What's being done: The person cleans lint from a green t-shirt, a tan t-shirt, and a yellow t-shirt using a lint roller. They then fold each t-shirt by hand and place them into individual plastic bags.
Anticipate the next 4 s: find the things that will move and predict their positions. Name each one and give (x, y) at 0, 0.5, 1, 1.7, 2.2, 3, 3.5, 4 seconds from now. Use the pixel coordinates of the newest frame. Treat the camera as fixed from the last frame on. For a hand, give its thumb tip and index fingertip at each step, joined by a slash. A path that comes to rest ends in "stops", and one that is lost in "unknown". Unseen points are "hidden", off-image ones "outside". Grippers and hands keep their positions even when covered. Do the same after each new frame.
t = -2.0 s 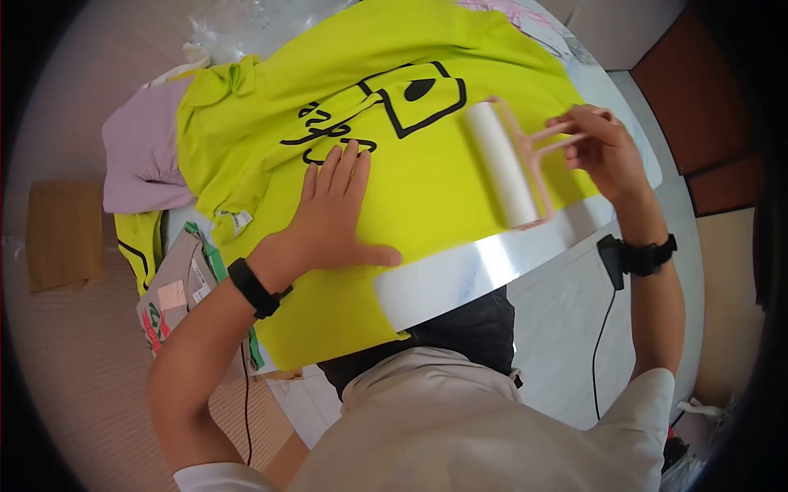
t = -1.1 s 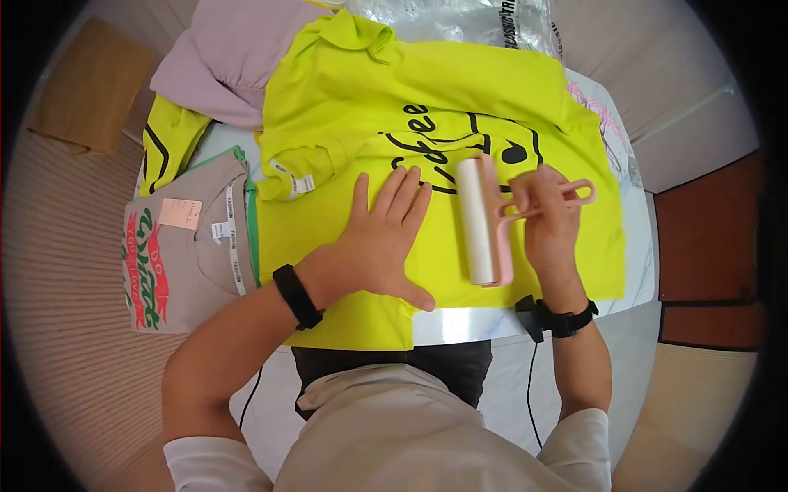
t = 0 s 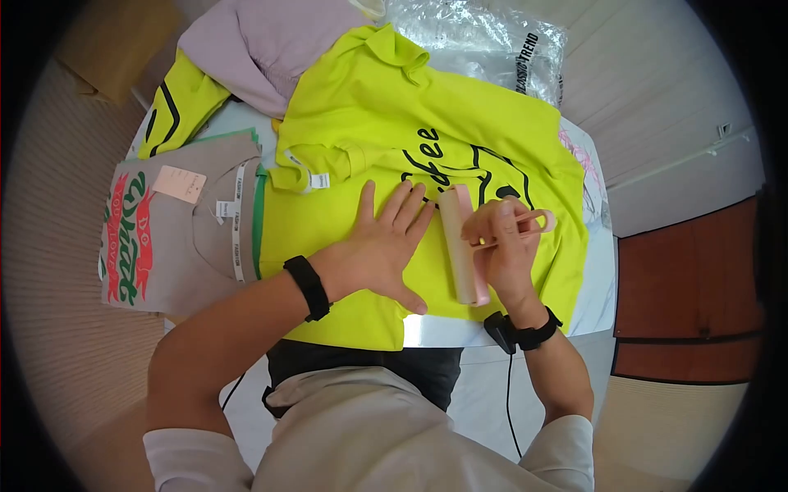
pink lint roller: (470, 245) (582, 262) (573, 283) (565, 293) (618, 316) (586, 290) (572, 272) (560, 257)
left hand: (417, 306)/(424, 204) (418, 307)/(423, 203) (412, 308)/(423, 204) (404, 309)/(420, 205) (401, 308)/(419, 206) (402, 307)/(418, 204) (407, 307)/(418, 205) (435, 346)/(443, 247)
right hand: (503, 201)/(497, 232) (596, 228)/(597, 249) (615, 251)/(607, 272) (601, 271)/(591, 292) (647, 295)/(637, 314) (611, 266)/(603, 285) (600, 250)/(589, 274) (596, 225)/(593, 251)

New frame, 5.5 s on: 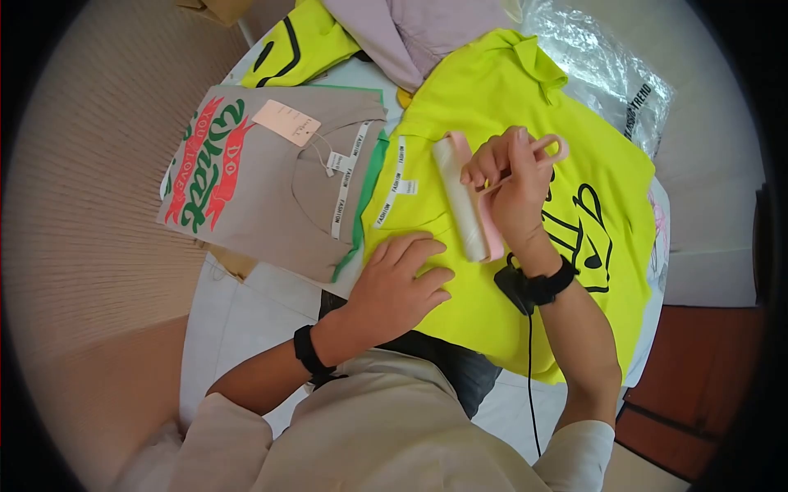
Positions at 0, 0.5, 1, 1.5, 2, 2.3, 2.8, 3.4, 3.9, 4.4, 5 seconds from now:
pink lint roller: (473, 196) (403, 214) (461, 143) (524, 181) (529, 209) (535, 216) (594, 253) (578, 258) (618, 283) stops
neon yellow-green Coffee t-shirt: (536, 221) (519, 199) (522, 208) (522, 213) (523, 217) (514, 218) stops
left hand: (443, 296)/(448, 279) (433, 297)/(435, 286) (432, 296)/(431, 286) (436, 298)/(433, 285) (434, 321)/(430, 292) (465, 264)/(494, 190) unknown
right hand: (520, 124)/(510, 166) (424, 156)/(440, 191) (502, 70)/(503, 104) (572, 136)/(565, 164) (584, 168)/(574, 191) (595, 178)/(579, 201) (644, 233)/(629, 252) (635, 234)/(615, 253) (662, 270)/(649, 284) (664, 274)/(654, 290) (665, 274)/(655, 290)

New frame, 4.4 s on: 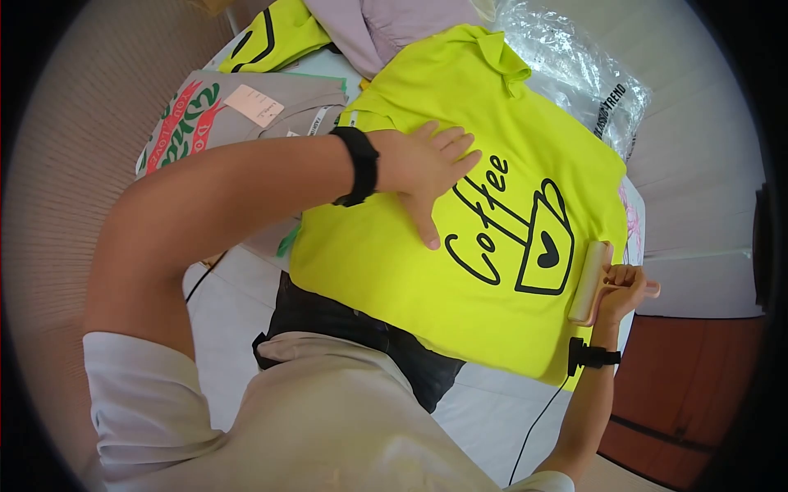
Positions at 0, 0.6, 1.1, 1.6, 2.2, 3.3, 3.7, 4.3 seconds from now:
pink lint roller: (595, 283) (594, 283) (525, 237) (603, 296) (571, 291) (587, 315) (598, 341) (548, 250)
neon yellow-green Coffee t-shirt: (474, 215) (474, 215) (474, 215) (474, 215) (474, 215) (483, 213) (477, 222) (485, 229)
left hand: (421, 241)/(471, 154) (409, 239)/(456, 149) unknown
right hand: (639, 267)/(629, 284) (640, 268)/(630, 284) (594, 207)/(577, 233) (649, 290)/(637, 303) (625, 278)/(609, 293) (636, 308)/(620, 321) (641, 339)/(627, 349) (593, 219)/(572, 243)

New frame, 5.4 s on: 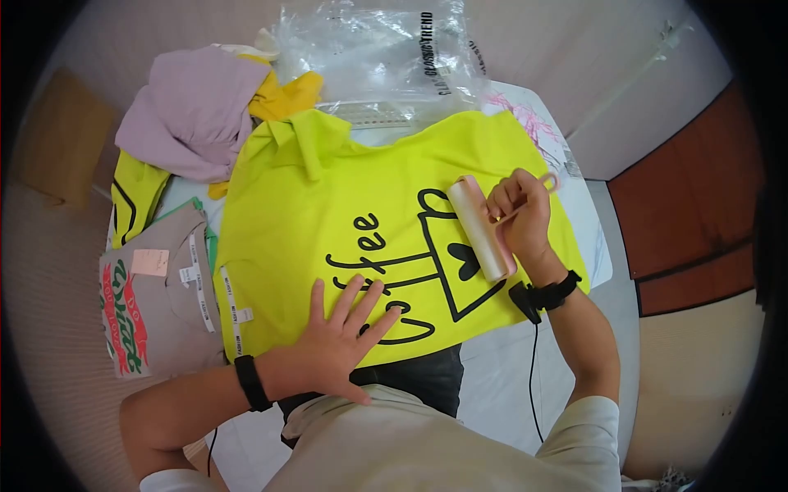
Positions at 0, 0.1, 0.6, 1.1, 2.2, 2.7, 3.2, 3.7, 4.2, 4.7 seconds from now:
pink lint roller: (485, 226) (485, 226) (434, 231) (269, 233) (236, 265) (233, 257) (284, 182) (292, 256) (242, 257) (255, 187)
neon yellow-green Coffee t-shirt: (382, 258) (379, 260) (365, 256) (367, 256) (347, 265) (343, 267) (339, 264) (341, 271) (326, 272) (311, 274)
left hand: (376, 408)/(391, 312) (377, 409)/(392, 315) (373, 387)/(350, 306) (385, 398)/(369, 331) (355, 364)/(333, 302) (354, 363)/(332, 303) (325, 319)/(297, 277) (335, 361)/(314, 317) (332, 354)/(298, 315) (329, 363)/(295, 321)
right hand: (529, 169)/(524, 199) (525, 171)/(524, 201) (491, 141)/(477, 194) (253, 136)/(272, 175) (208, 171)/(232, 208) (210, 157)/(232, 199) (288, 80)/(298, 130) (278, 170)/(302, 207) (223, 178)/(252, 213) (260, 90)/(275, 142)

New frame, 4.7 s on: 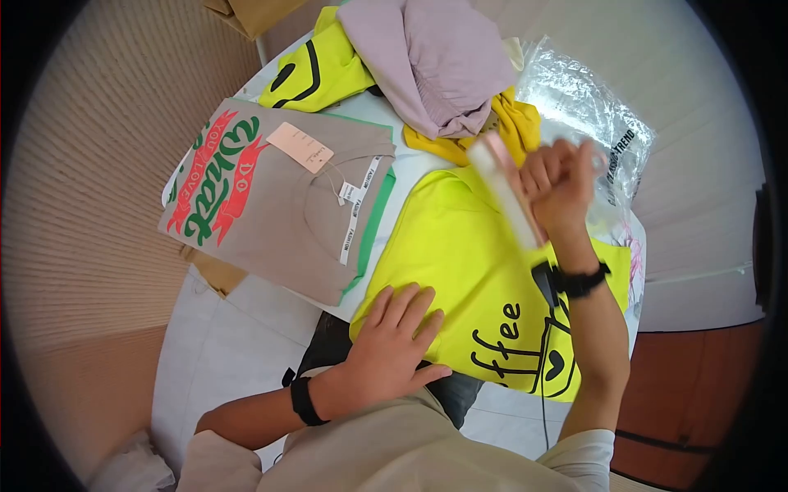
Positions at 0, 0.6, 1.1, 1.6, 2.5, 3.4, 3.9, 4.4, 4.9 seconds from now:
pink lint roller: (511, 191) (539, 290) (557, 304) (555, 304) (499, 168) (496, 183) (549, 240) (538, 287) (518, 302)
neon yellow-green Coffee t-shirt: (486, 289) (523, 298) (523, 298) (510, 290) stops
left hand: (446, 372)/(438, 317) (488, 216)/(502, 203) (486, 127)/(475, 131) (436, 108)/(426, 104) (393, 353)/(462, 314) (403, 363)/(458, 314) (414, 350)/(449, 294) (397, 282)/(455, 192) (395, 274)/(453, 184)
right hand: (583, 133)/(559, 177) (561, 275)/(543, 305) (581, 255)/(558, 298) (579, 256)/(557, 298) (514, 94)/(509, 136) (508, 113)/(494, 152) (598, 188)/(572, 214) (600, 254)/(571, 277) (575, 262)/(545, 285)

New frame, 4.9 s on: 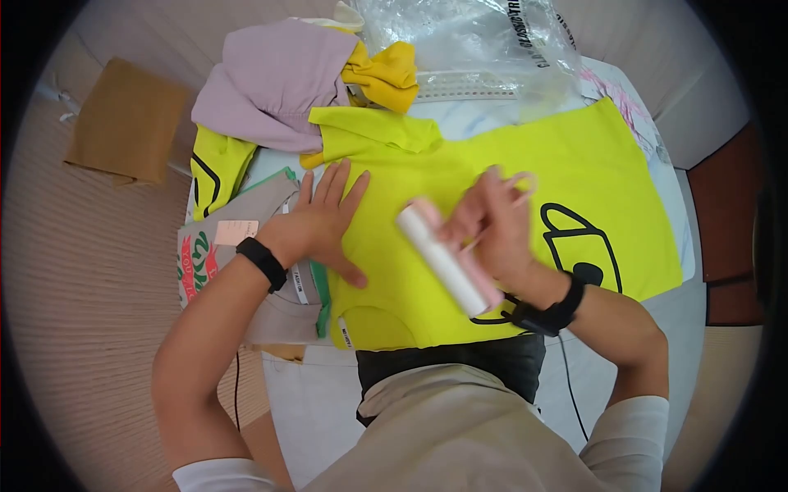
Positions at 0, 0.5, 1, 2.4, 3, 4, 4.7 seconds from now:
pink lint roller: (452, 255) (612, 198) (568, 223) (465, 186) (567, 156) (568, 165) (597, 148)
right hand: (492, 169)/(481, 215) (662, 143)/(645, 173) (633, 155)/(612, 188) (522, 89)/(503, 131) (627, 95)/(604, 120) (625, 102)/(603, 130) (614, 93)/(608, 124)

